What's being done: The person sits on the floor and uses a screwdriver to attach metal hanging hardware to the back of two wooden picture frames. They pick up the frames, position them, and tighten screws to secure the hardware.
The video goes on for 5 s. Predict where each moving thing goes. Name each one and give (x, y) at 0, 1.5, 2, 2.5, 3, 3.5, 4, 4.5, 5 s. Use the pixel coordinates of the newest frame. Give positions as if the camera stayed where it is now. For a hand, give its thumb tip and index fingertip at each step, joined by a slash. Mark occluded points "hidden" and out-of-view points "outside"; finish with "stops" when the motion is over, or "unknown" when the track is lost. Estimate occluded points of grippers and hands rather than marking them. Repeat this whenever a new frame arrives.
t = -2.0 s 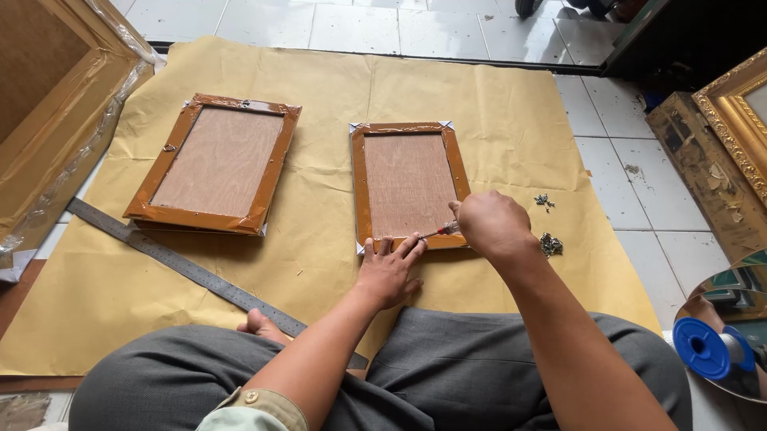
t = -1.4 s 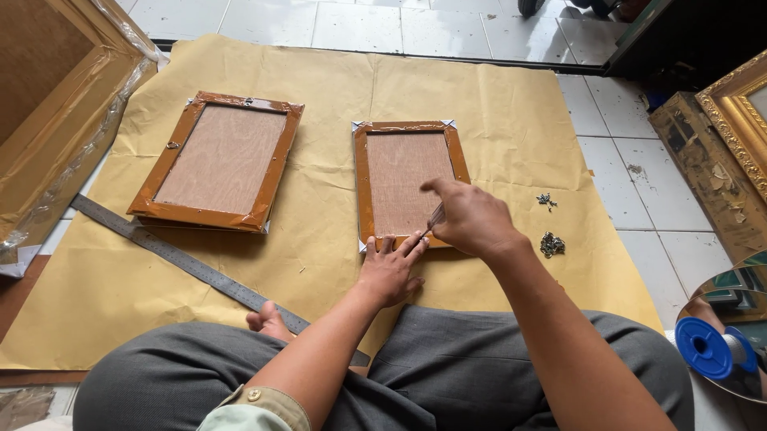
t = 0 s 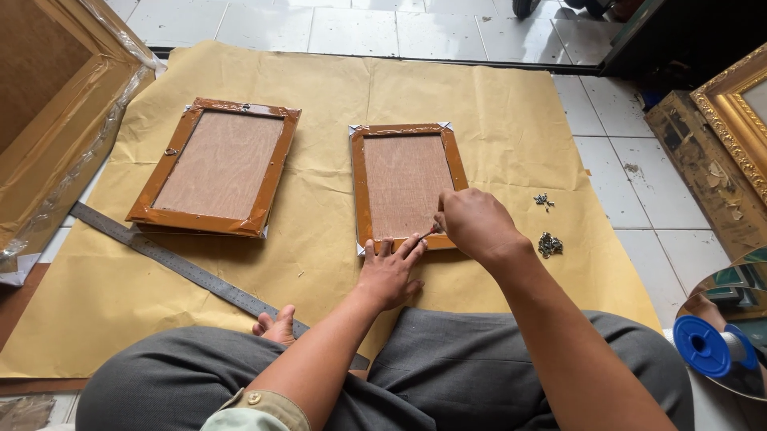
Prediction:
screwdriver with clear and red handle: (436, 226) (435, 224) (435, 228) (428, 225) (428, 231) (444, 230) (443, 232) (514, 178) (502, 232)
right hand: (434, 217)/(449, 218) (448, 230)/(422, 198) (433, 219)/(439, 227) (407, 232)/(419, 166) (443, 222)/(434, 237) (448, 206)/(468, 224) (456, 231)/(447, 233) (515, 190)/(518, 194) (488, 229)/(508, 212)

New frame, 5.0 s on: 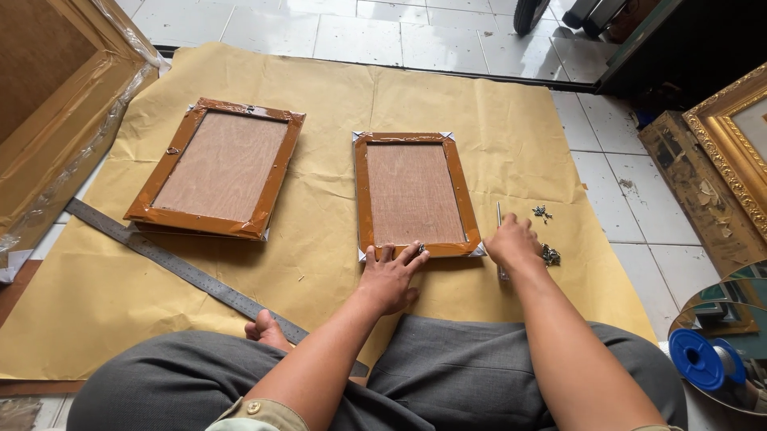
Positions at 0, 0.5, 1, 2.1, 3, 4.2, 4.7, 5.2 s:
left hand: (416, 292)/(425, 254) (416, 292)/(425, 256) (418, 293)/(423, 258) (419, 291)/(424, 246) (423, 290)/(435, 245) (425, 286)/(425, 235) (420, 290)/(416, 247) (420, 290)/(416, 246)
right hand: (488, 236)/(508, 220) (424, 239)/(429, 245) (427, 243)/(430, 247) (477, 177)/(472, 197) (562, 215)/(556, 215) (498, 194)/(497, 200) (421, 257)/(422, 243) (424, 257)/(436, 258)

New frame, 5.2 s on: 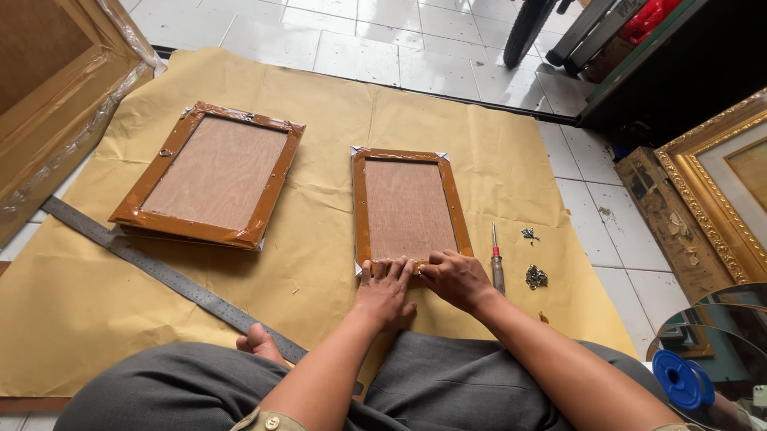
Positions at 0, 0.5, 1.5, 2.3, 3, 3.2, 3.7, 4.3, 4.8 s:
wooden picture frame with white corners: (409, 211) (409, 211) (409, 211) (405, 209) (417, 186) (409, 179) (442, 194) (617, 231) outside
small metal ring hanger: (418, 269) (569, 221) hidden hidden hidden hidden hidden hidden hidden
left hand: (413, 308)/(411, 263) (419, 301)/(417, 262) (421, 304)/(408, 271) (359, 231)/(346, 234) (394, 200)/(387, 212) (416, 219)/(416, 232) (419, 229)/(405, 232) (543, 238)/(535, 218) outside
right hand: (419, 275)/(430, 276) (580, 221)/(578, 219) (531, 230)/(523, 241) (457, 248)/(461, 229) (466, 221)/(453, 238) (443, 225)/(441, 245) (525, 205)/(512, 225) (728, 332)/(713, 335) outside

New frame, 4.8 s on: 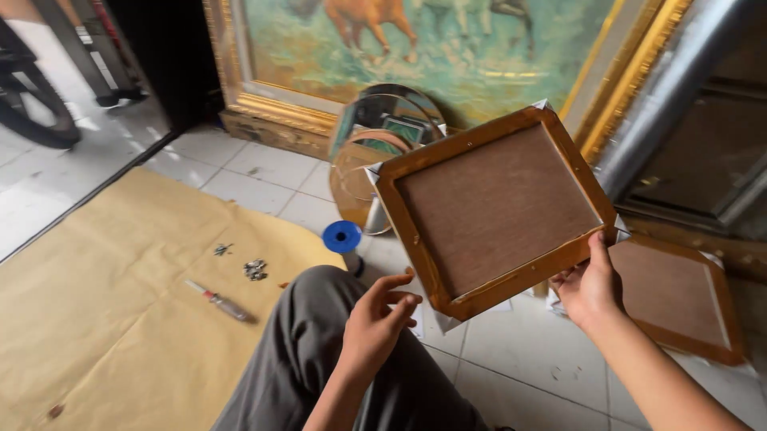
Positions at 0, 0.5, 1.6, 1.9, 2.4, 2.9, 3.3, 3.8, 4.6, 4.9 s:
wooden picture frame with white corners: (497, 208) (656, 275) (649, 268) (646, 267) (646, 267) hidden hidden hidden hidden hidden
left hand: (415, 297)/(414, 280) (468, 246)/(454, 254) (441, 235)/(438, 237) (438, 225)/(447, 221) (122, 356)/(113, 318) outside outside outside/(79, 409) (82, 416)/(130, 422) (29, 427)/(94, 390)
right hand: (598, 231)/(583, 244) (750, 345)/(723, 356) (722, 323)/(723, 341) (683, 240)/(709, 260) (253, 242)/(285, 209) (110, 348)/(133, 341) (26, 430)/(38, 428) outside (128, 374)/(133, 400) (69, 395)/outside

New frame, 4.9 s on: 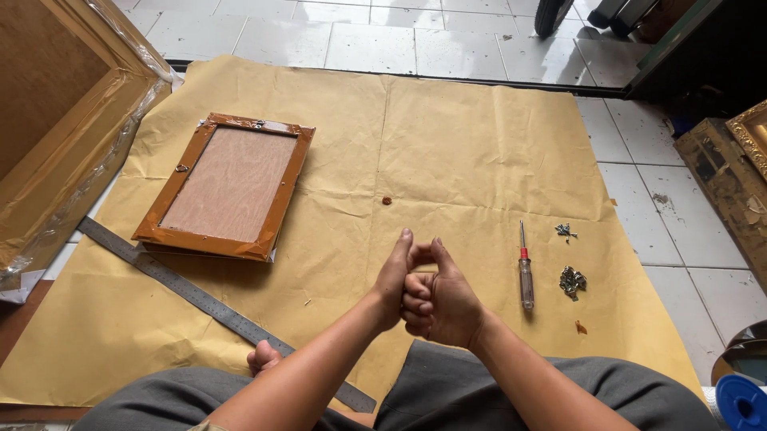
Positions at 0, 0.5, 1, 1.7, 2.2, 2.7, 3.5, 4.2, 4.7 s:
wooden picture frame with taped corners: (229, 186) (229, 186) (229, 186) (229, 186) (229, 186) (229, 186) (224, 180) (237, 179) (241, 160)
left hand: (408, 230)/(440, 247) (392, 239)/(445, 275) (375, 252)/(386, 249) (405, 247)/(430, 272) (365, 258)/(364, 240) (380, 246)/(386, 224) (151, 227)/(149, 235) (184, 236)/(177, 251) (96, 235)/(141, 250)
right hand: (437, 238)/(426, 295) (437, 258)/(419, 295) (467, 260)/(476, 253) (440, 258)/(432, 307) (463, 265)/(464, 254) (479, 234)/(465, 231) (449, 267)/(443, 251) (254, 237)/(268, 243) (278, 185)/(284, 201)

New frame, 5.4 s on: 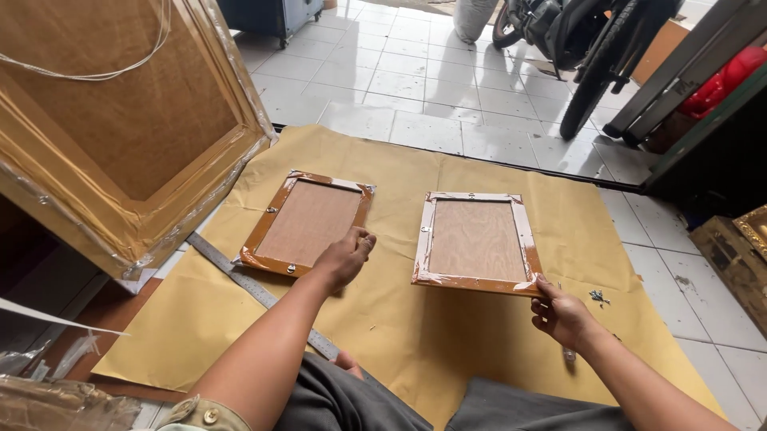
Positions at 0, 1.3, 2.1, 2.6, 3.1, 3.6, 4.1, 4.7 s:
screwdriver with clear and red handle: (568, 347) (568, 347) (561, 304) (519, 283) (498, 275) stops
wooden picture frame with taped corners: (477, 241) (456, 279) (450, 259) (463, 265) stops
left hand: (373, 237)/(369, 239) (411, 309)/(405, 269) (436, 344)/(438, 305) (454, 349)/(459, 307) stops
right hand: (536, 276)/(536, 287) (496, 312)/(522, 318) (548, 314)/(564, 306) (533, 276)/(551, 260) (497, 272)/(503, 253) (495, 276)/(500, 258) (493, 267)/(504, 272) (497, 264)/(518, 279)

